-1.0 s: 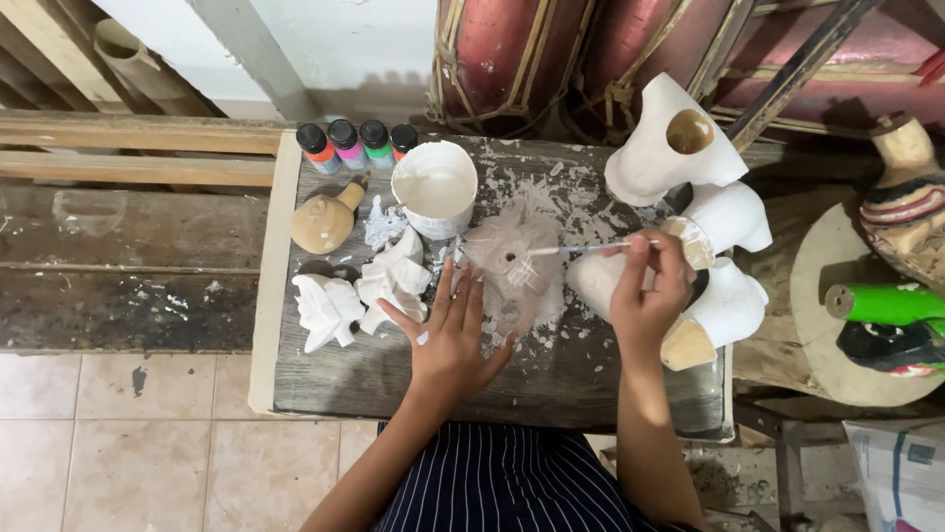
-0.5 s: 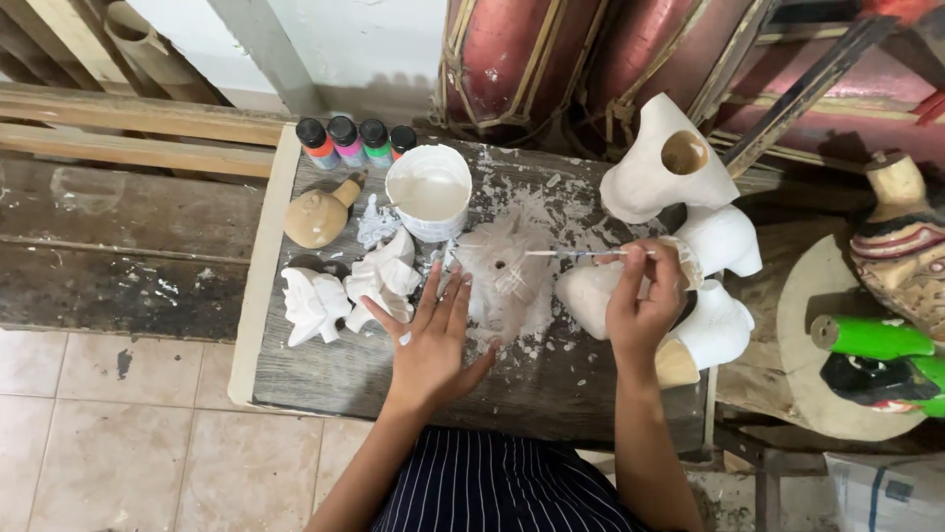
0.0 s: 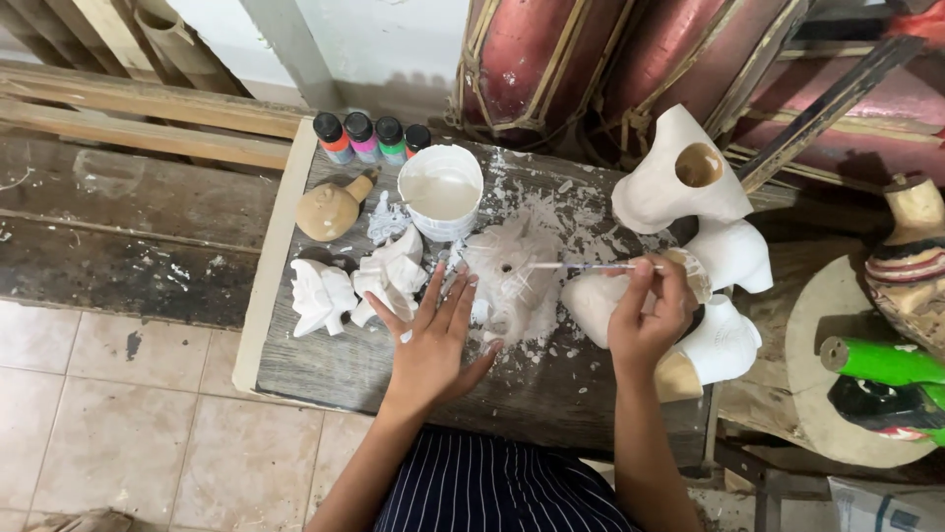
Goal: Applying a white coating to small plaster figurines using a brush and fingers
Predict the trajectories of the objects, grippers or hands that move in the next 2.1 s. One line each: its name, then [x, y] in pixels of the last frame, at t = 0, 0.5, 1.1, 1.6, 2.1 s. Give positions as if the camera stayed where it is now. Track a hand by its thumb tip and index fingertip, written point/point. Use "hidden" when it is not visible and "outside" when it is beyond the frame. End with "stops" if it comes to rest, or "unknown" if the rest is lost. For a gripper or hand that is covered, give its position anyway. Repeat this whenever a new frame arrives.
thin white paintbrush: [592, 266] [592, 261] [595, 265] [582, 279] [575, 290]
right hand: [645, 263]/[632, 265] [637, 257]/[625, 261] [642, 265]/[629, 266] [625, 274]/[610, 277] [621, 279]/[605, 282]

